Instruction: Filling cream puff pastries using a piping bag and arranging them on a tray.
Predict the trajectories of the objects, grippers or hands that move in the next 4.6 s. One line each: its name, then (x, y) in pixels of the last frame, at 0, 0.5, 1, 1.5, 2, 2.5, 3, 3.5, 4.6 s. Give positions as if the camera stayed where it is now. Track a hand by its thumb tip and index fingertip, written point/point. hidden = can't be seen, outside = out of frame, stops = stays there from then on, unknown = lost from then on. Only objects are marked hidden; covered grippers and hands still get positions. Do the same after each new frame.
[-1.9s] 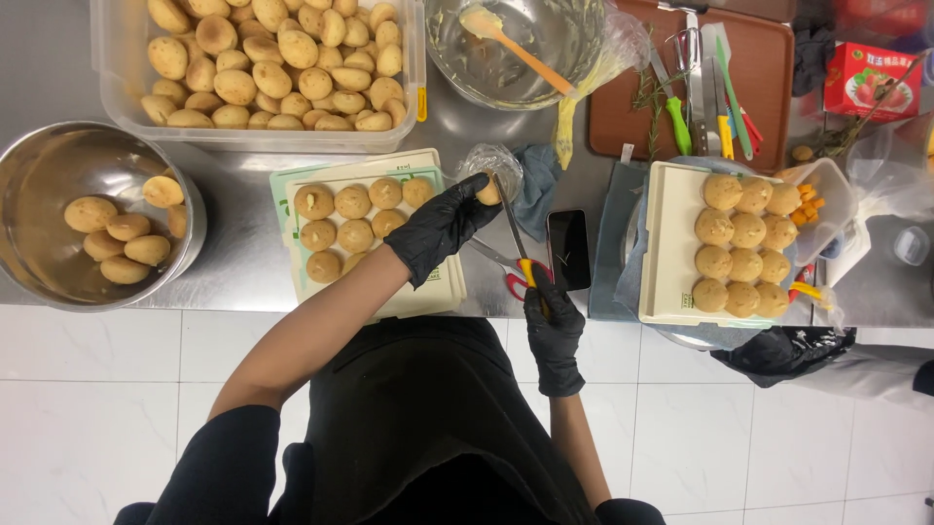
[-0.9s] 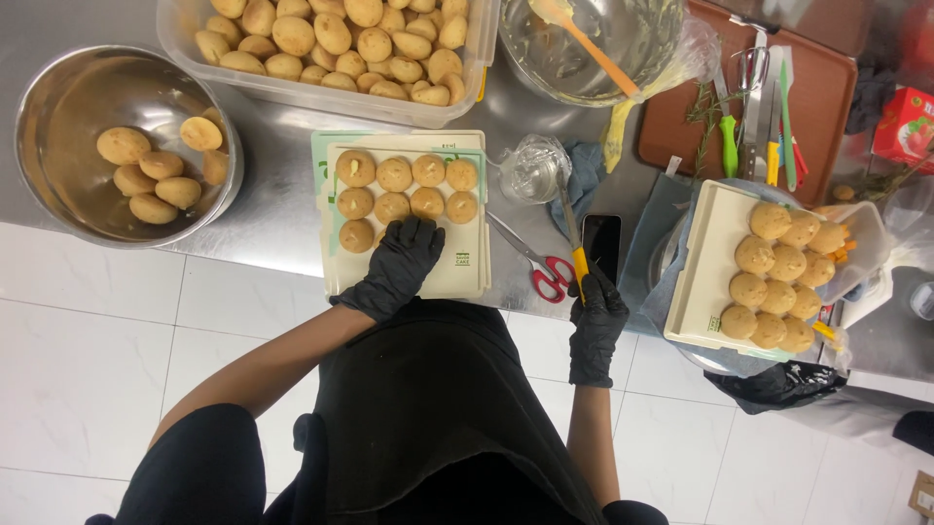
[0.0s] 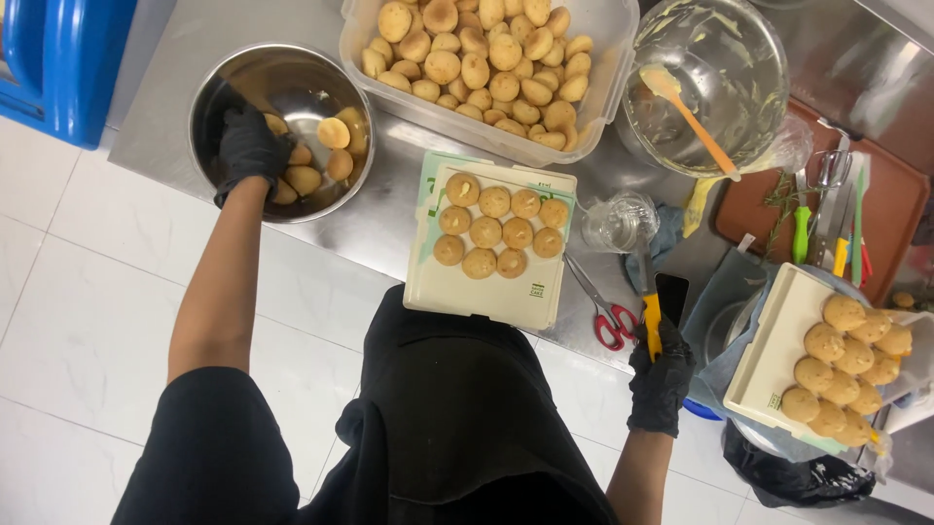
yellow-handled knife: (649, 292) (648, 302) (649, 311) (658, 305) (647, 310) (669, 325) (667, 301) (638, 243) (641, 250)
round golden cream puff: (271, 127) (286, 100) (618, 226) (639, 234) (630, 241) (613, 223) hidden hidden (533, 267)
left hand: (290, 137)/(253, 103) (313, 113)/(285, 90) (601, 219)/(610, 222) (621, 230)/(633, 220) (608, 234)/(628, 221) (590, 211)/(612, 213) (531, 285)/(551, 268) (528, 277)/(544, 259) (438, 306)/(404, 262)
right hand: (666, 322)/(651, 319) (666, 334)/(652, 325) (655, 352)/(659, 332) (646, 346)/(666, 333) (685, 361)/(661, 341) (700, 376)/(686, 359) (685, 342)/(675, 329) (659, 266)/(653, 251) (534, 320)/(553, 294)

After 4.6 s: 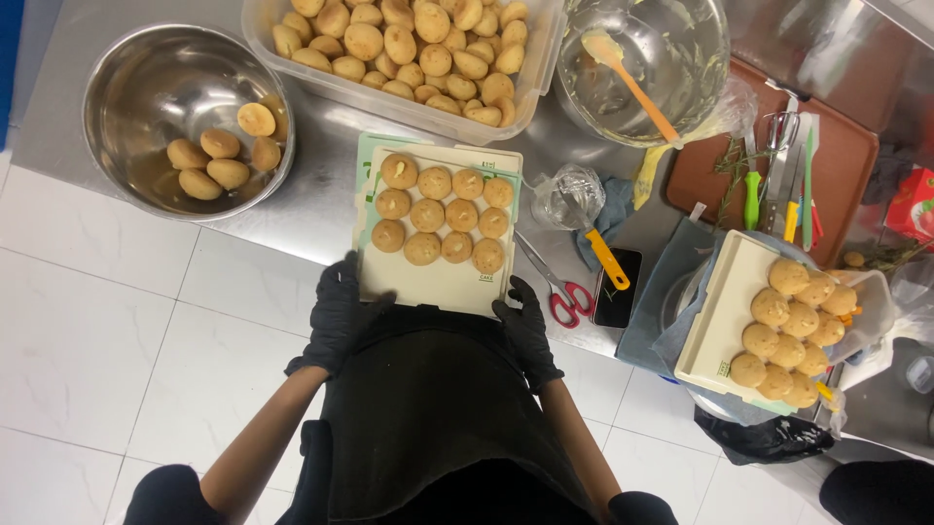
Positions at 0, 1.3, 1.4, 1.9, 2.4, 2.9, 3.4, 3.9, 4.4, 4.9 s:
left hand: (392, 298)/(353, 254) (422, 250)/(441, 230) (426, 258)/(442, 226) (432, 261)/(442, 206) (442, 199)/(444, 163) (438, 188)/(444, 163) (469, 266)/(479, 216) (454, 267)/(460, 213) (393, 258)/(393, 216) (421, 258)/(397, 220)
right hand: (494, 305)/(514, 278) (453, 269)/(451, 237) (453, 262)/(454, 229) (452, 220)/(459, 195) (458, 189)/(466, 147) (454, 190)/(467, 170) (490, 187)/(493, 172) (496, 202)/(502, 173) (478, 267)/(503, 230) (478, 262)/(507, 232)

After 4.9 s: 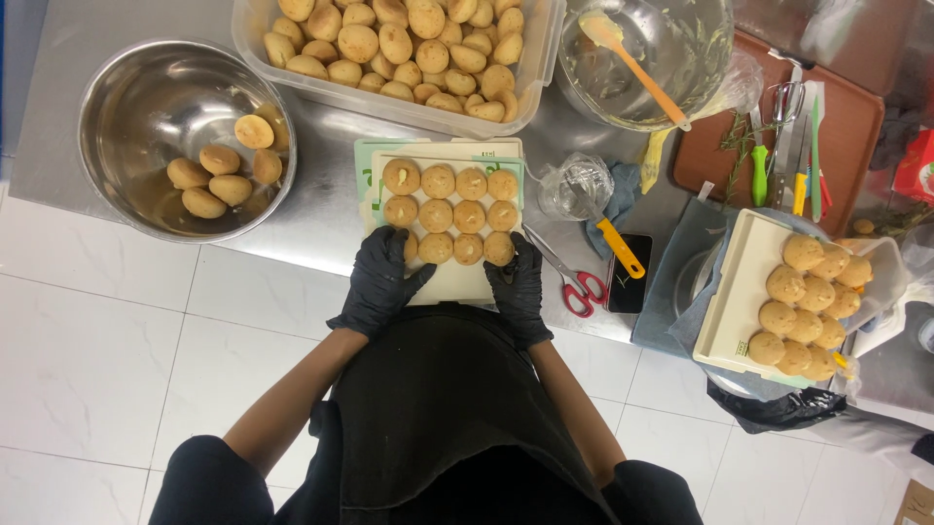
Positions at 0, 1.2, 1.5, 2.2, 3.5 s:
round golden cream puff: (467, 248) (467, 248) (467, 248) (467, 248) (441, 296)
round golden cream puff: (499, 248) (497, 253) (498, 253) (494, 250) (483, 299)
cream plastic tray: (445, 223) (445, 223) (445, 223) (445, 223) (409, 270)
left hand: (431, 268)/(404, 231) (475, 261)/(494, 236) (475, 260)/(495, 235) (396, 287)/(362, 249) (342, 367)/(333, 325)
right hand: (486, 266)/(513, 235) (486, 267)/(513, 238) (488, 268)/(512, 238) (515, 300)/(534, 277) (488, 354)/(481, 313)

